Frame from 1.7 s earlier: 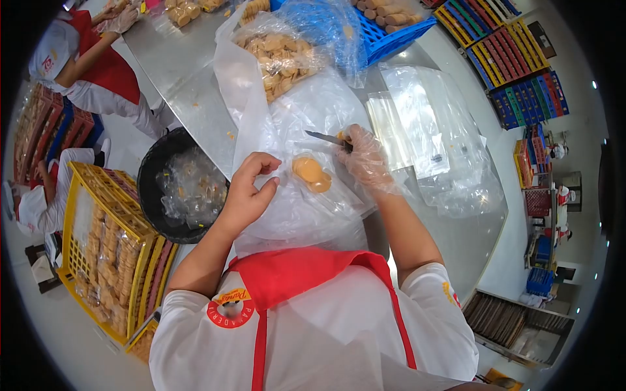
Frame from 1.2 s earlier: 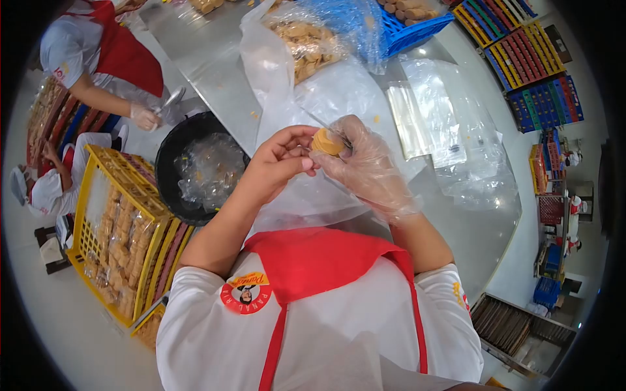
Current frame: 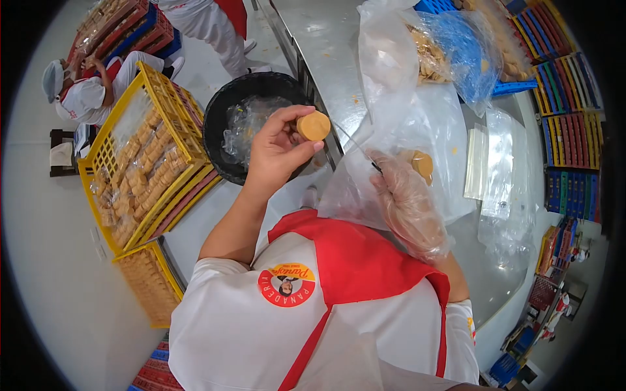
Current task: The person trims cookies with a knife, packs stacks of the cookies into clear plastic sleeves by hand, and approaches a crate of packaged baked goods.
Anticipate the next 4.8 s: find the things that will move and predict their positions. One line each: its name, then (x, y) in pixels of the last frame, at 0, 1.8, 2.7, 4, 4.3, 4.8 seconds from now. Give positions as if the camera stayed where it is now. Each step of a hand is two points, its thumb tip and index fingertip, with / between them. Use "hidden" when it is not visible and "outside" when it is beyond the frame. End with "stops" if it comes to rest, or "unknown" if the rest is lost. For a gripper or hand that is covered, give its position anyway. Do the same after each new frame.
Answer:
black-handled knife: (366, 156) (329, 140) (331, 140) (334, 139) (331, 147) (333, 148)
small stack of round cookies: (313, 126) (289, 126) (291, 127) (295, 127) (293, 126) (289, 125)
left hand: (317, 147)/(310, 108) (294, 141)/(286, 112) (298, 142)/(288, 111) (302, 142)/(292, 111) (300, 143)/(289, 110) (296, 141)/(285, 109)
right hand: (378, 175)/(371, 156) (346, 154)/(337, 148) (345, 159)/(336, 150) (350, 157)/(341, 151) (349, 166)/(339, 156) (351, 167)/(341, 158)

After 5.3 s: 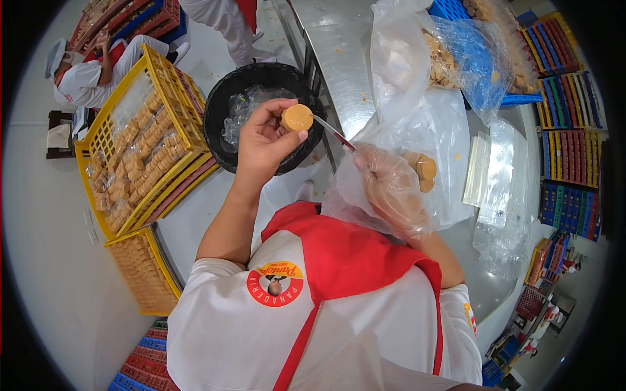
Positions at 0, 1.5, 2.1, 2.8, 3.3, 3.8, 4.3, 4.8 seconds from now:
black-handled knife: (344, 141) (346, 142) (331, 137) (386, 120) (504, 179) (473, 209) (477, 222) (477, 222)
small stack of round cookies: (297, 118) (299, 139) (299, 139) (263, 128) (285, 129) (384, 158) (430, 187) (424, 198)
left hand: (303, 136)/(294, 102) (301, 157)/(300, 121) (298, 158)/(298, 120) (265, 144)/(259, 112) (283, 145)/(284, 111) (376, 181)/(390, 138) (422, 205)/(440, 166) (411, 214)/(428, 176)
right hand: (360, 162)/(352, 153) (370, 159)/(360, 150) (352, 166)/(351, 143) (395, 140)/(389, 126) (493, 195)/(493, 181) (472, 215)/(479, 205) (434, 199)/(441, 192) (421, 216)/(432, 198)

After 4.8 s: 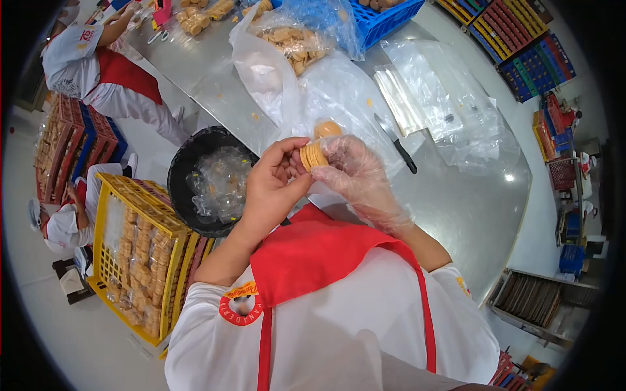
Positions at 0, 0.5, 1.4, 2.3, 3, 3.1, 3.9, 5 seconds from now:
black-handled knife: (395, 143) (395, 143) (395, 143) (395, 143) (395, 143) (395, 143) (290, 150) (214, 176)
small stack of round cookies: (313, 156) (319, 154) (319, 155) (322, 161) (320, 171) (319, 171) (217, 155) (181, 199)
left hand: (314, 176)/(306, 138) (316, 172)/(311, 135) (318, 176)/(313, 138) (325, 181)/(324, 141) (319, 187)/(323, 152) (316, 190)/(318, 153) (227, 168)/(208, 143) (190, 210)/(170, 193)
right hand: (318, 172)/(322, 152) (328, 165)/(336, 146) (336, 152)/(333, 133) (337, 153)/(326, 145) (330, 161)/(333, 159) (352, 141)/(351, 145) (318, 155)/(306, 145) (244, 176)/(223, 172)

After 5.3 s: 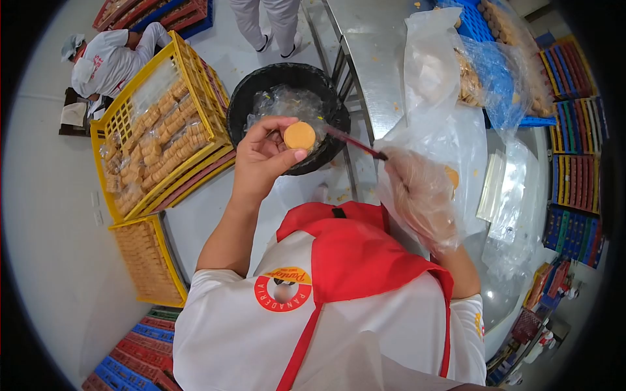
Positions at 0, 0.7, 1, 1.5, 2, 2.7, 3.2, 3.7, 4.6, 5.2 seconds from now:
black-handled knife: (367, 150) (371, 156) (366, 163) (375, 155) (369, 168) (358, 169) (363, 158) (491, 171) (477, 215) (477, 215)
small stack of round cookies: (299, 137) (309, 141) (315, 140) (321, 143) (326, 146) (328, 153) (324, 150) (338, 153) (480, 233) (486, 242)
left hand: (303, 155)/(291, 118) (311, 162)/(304, 124) (315, 159)/(309, 123) (323, 160)/(317, 123) (326, 164)/(325, 128) (326, 169)/(329, 135) (323, 166)/(311, 126) (335, 172)/(327, 126) (448, 229)/(477, 187) (492, 256)/(514, 262)
right hand: (395, 170)/(383, 150) (398, 172)/(390, 157) (395, 178)/(388, 163) (400, 179)/(393, 164) (402, 183)/(393, 167) (379, 193)/(382, 156) (394, 180)/(387, 151) (488, 189)/(493, 170) (485, 240)/(482, 217) (480, 244)/(492, 235)

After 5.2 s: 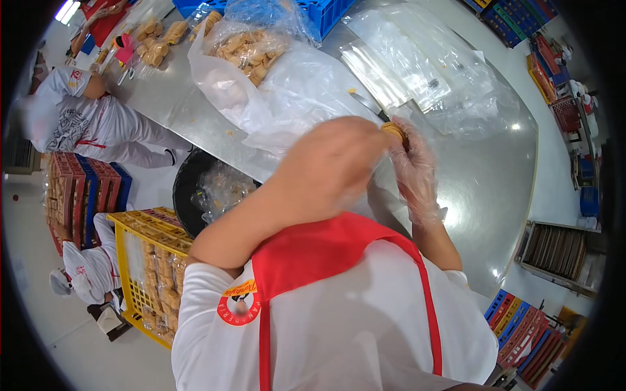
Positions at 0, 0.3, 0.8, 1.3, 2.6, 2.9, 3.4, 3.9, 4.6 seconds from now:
small stack of round cookies: (393, 133) (395, 144) (365, 158) (364, 152) (337, 185) (330, 183) (325, 180) (310, 192) (297, 184)
clear plastic sleeve of cookies: (228, 179) (228, 179) (336, 141) (326, 136) (325, 190) (322, 188) (321, 197) (307, 208) (285, 222)
left hand: (359, 163)/(387, 140) (330, 143)/(343, 124) (305, 151)/(317, 109) (299, 148)/(304, 122) (304, 188)/(304, 165) (307, 193)/(308, 167) (314, 210)/(316, 169) (307, 216)/(304, 178) (274, 192)/(271, 165)
right hand: (389, 142)/(392, 121) (396, 153)/(398, 135) (370, 162)/(368, 153) (368, 150)/(360, 142) (344, 187)/(340, 174) (345, 182)/(343, 175) (350, 168)/(345, 170) (335, 182)/(324, 184) (329, 178)/(312, 177)

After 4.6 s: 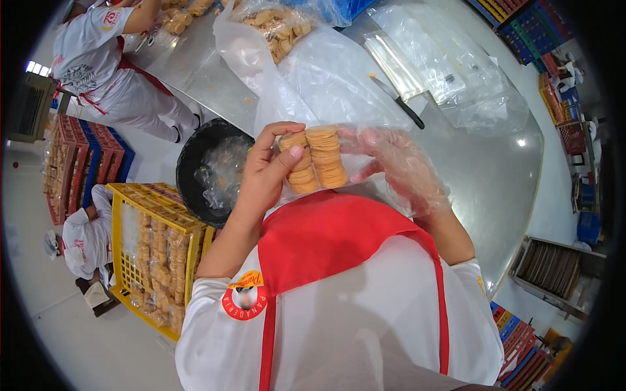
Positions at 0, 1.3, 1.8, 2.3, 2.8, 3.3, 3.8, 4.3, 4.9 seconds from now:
clear plastic sleeve of cookies: (320, 158) (328, 139) (331, 167) (334, 173) (341, 170) (342, 147) (322, 144) (298, 164) (361, 165)
left hand: (297, 147)/(296, 122) (325, 177)/(294, 111) (318, 177)/(297, 128) (324, 184)/(303, 128) (319, 195)/(286, 104) (254, 227)/(263, 225) (264, 241)/(262, 244) (302, 186)/(279, 108) (353, 180)/(345, 113)
right hand: (360, 130)/(338, 136) (392, 126)/(363, 116) (368, 166)/(337, 144) (356, 170)/(327, 150) (376, 171)/(343, 158) (383, 147)/(342, 130) (358, 166)/(324, 141) (330, 185)/(297, 141) (381, 190)/(344, 141)

